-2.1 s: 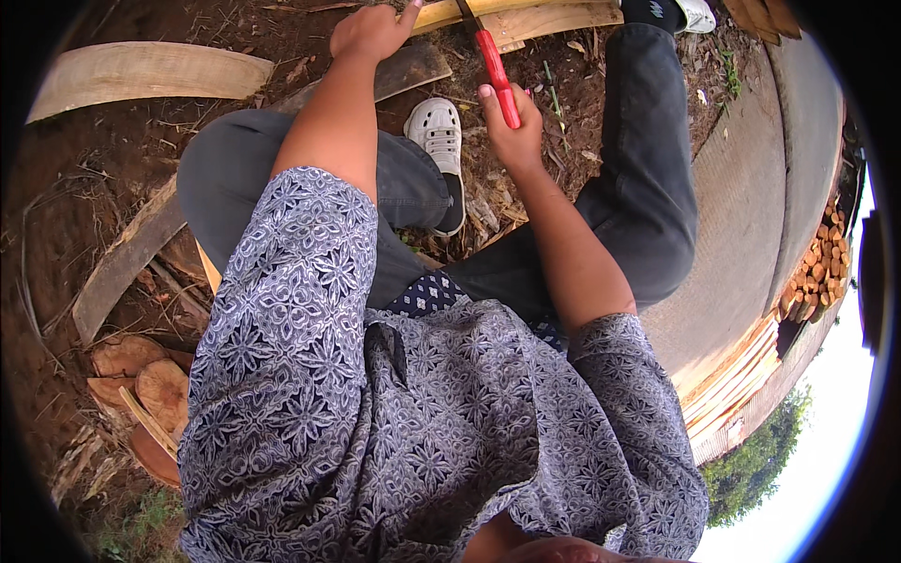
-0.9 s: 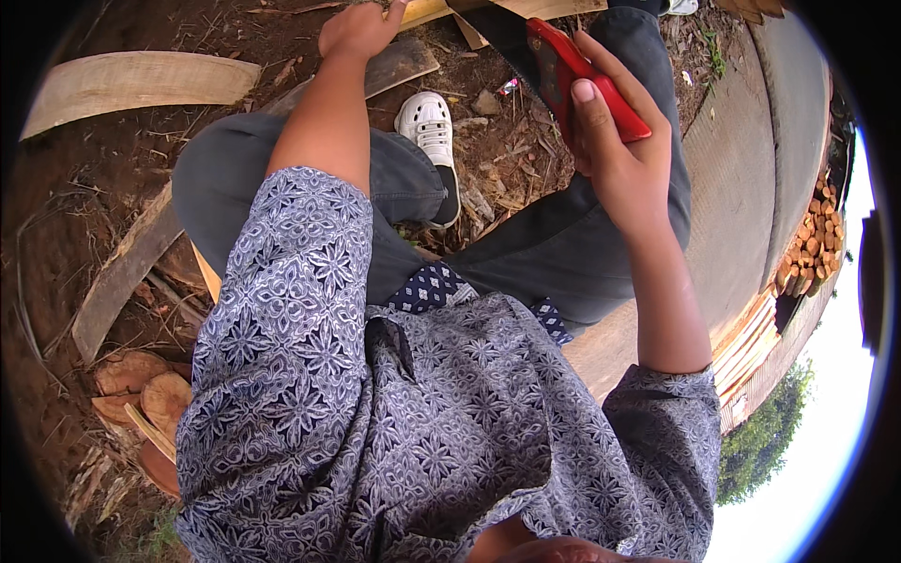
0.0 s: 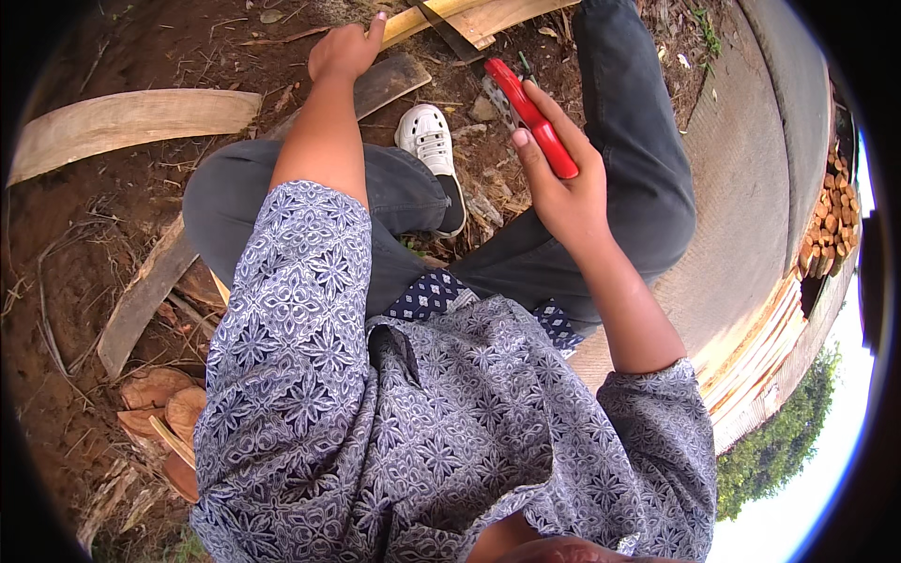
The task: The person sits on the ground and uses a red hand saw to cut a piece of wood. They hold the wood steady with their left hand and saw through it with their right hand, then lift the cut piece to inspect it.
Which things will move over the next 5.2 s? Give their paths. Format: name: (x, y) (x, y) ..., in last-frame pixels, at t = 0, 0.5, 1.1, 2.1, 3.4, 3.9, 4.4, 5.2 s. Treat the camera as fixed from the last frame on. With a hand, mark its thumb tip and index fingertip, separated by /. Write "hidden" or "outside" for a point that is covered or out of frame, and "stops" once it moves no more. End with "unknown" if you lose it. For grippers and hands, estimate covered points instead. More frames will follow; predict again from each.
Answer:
red-handled hand saw: (496, 76) (450, 17) (501, 88) (466, 51) (455, 33) (496, 83) (464, 64) (796, 207)
short yellow wood block: (398, 27) (399, 29) (394, 26) (390, 24) (389, 27) (385, 24) (356, 19) (258, 49)
left hand: (382, 19)/(360, 42) (381, 13)/(358, 42) (377, 15)/(354, 39) (381, 6)/(359, 49) (375, 7)/(364, 48) (372, 13)/(349, 36) outside/(347, 32) (255, 33)/(274, 24)
right hand: (520, 132)/(532, 85) (459, 39)/(469, 13) (522, 154)/(536, 109) (489, 102)/(488, 82) (461, 77)/(475, 47) (515, 145)/(526, 107) (475, 101)/(485, 78) (817, 309)/(817, 221)

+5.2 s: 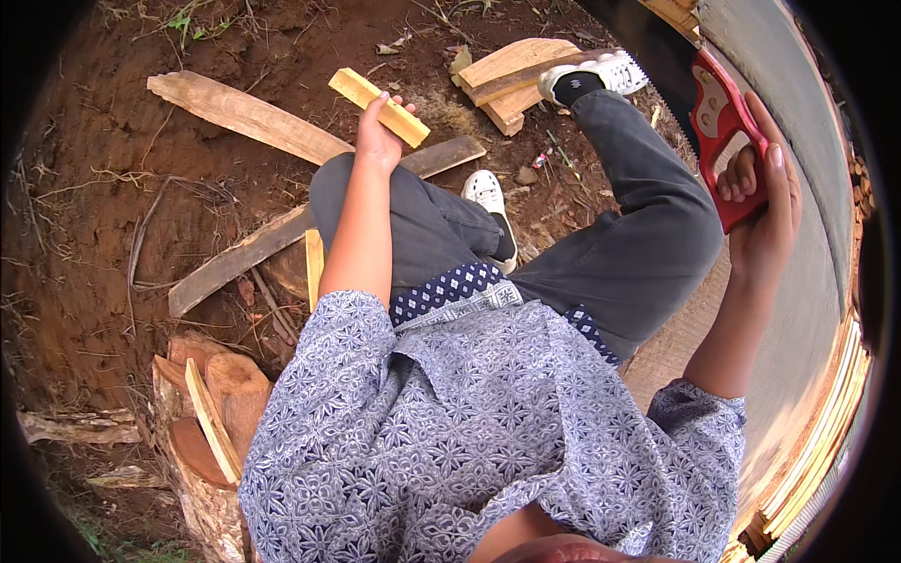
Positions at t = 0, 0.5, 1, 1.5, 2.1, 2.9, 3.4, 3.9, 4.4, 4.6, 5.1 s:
red-handled hand saw: (704, 91) (635, 62) (637, 65) (671, 95) (664, 85) (671, 75) (674, 76) stops
short yellow wood block: (380, 107) (394, 127) (443, 93) (474, 59) (469, 65) (506, 91) (503, 85) (503, 85) (507, 85) (509, 85) (501, 83)
left hand: (380, 94)/(391, 95) (382, 120)/(401, 115) (452, 104)/(434, 84) (478, 67)/(466, 51) (471, 75)/(456, 58) (502, 108)/(494, 83) (498, 93)/(490, 72) (497, 101)/(489, 76) (501, 98)/(492, 72) (504, 97)/(493, 73) (496, 100)/(488, 74)
right hand: (773, 143)/(742, 100) (677, 42)/(654, 27) (657, 42)/(641, 40) (694, 38)/(671, 28) (682, 28)/(659, 21) (693, 22)/(668, 20) (691, 16)/(665, 7) (699, 16)/(668, 9) (693, 14)/(661, 5) (694, 14)/(662, 4) (692, 4)/(661, 1)

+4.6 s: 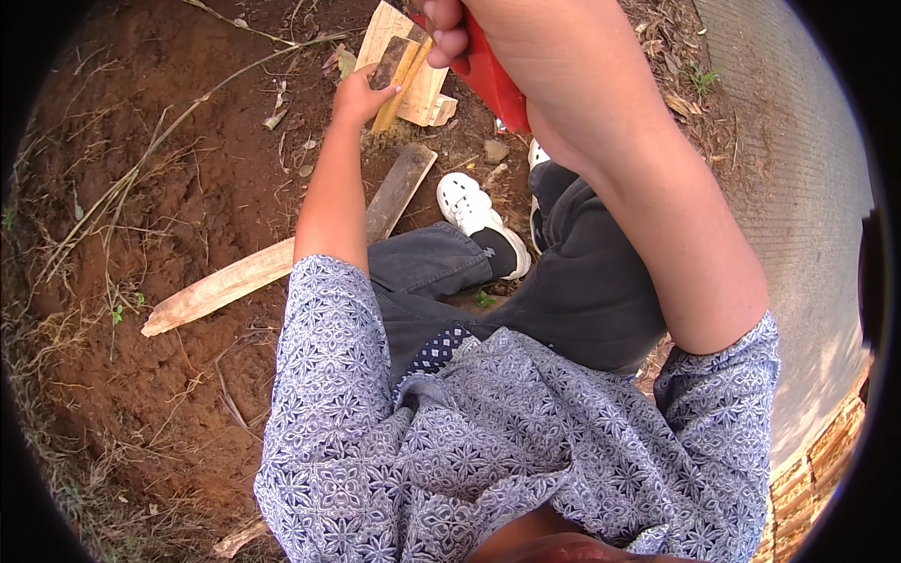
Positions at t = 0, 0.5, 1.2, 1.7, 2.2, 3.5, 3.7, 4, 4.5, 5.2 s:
red-handled hand saw: (484, 68) (478, 62) (532, 9) outside outside (533, 4) (536, 4) (539, 7) (508, 11) (379, 42)
short yellow wood block: (396, 68) (390, 66) (402, 61) (401, 59) (402, 62) (391, 131) (395, 131) (392, 130) (376, 106) (381, 138)
long wood strip with dark face: (421, 55) (421, 55) (426, 22) (426, 7) (424, 3) (402, 51) (406, 49) (410, 49) (400, 40) (372, 100)
left hand: (399, 88)/(373, 67) (398, 88)/(372, 66) (410, 85)/(382, 75) (410, 84)/(382, 73) (414, 86)/(383, 78) (388, 99)/(416, 103) (392, 100)/(421, 104) (399, 103)/(417, 108) (391, 125)/(363, 120) (392, 161)/(365, 150)

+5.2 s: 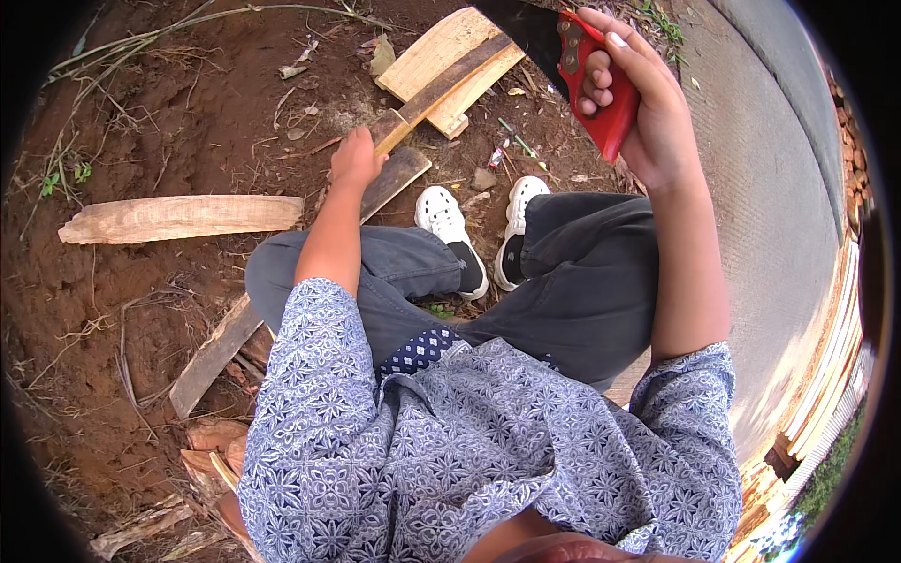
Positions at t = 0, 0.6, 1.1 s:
red-handled hand saw: (570, 53) (634, 172) (447, 138)
long wood strip with dark face: (448, 87) (449, 85) (424, 105)
right hand: (613, 34)/(580, 16) (691, 280)/(699, 190) (489, 179)/(476, 144)

